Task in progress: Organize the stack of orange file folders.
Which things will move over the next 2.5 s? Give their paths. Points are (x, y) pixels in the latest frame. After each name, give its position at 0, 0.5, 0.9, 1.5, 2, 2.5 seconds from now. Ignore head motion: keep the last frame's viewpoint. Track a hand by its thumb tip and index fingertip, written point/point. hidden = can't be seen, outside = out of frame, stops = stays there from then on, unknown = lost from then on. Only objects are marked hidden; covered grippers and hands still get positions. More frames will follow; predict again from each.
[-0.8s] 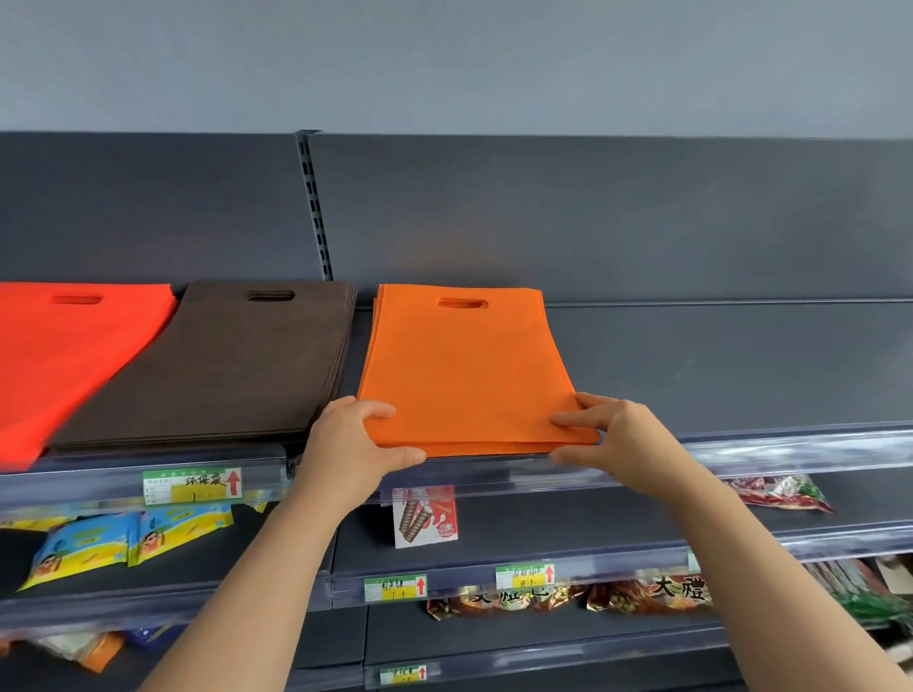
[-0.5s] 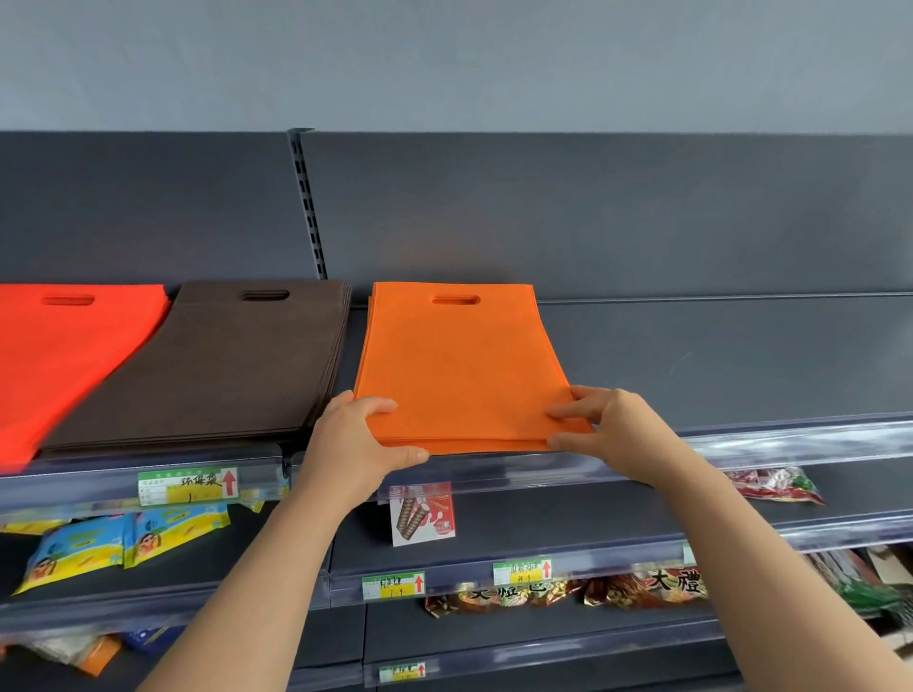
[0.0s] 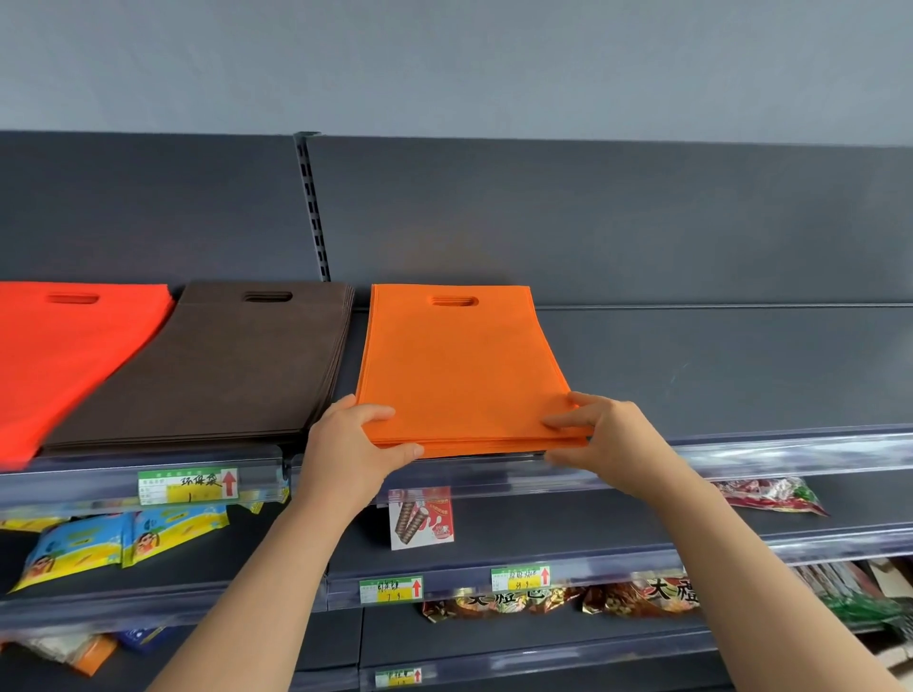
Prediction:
right hand: (547, 455)/(543, 419) (542, 443)/(547, 418) (531, 443)/(539, 410) (550, 442)/(534, 411) (554, 405)/(538, 402) (540, 447)/(536, 427)

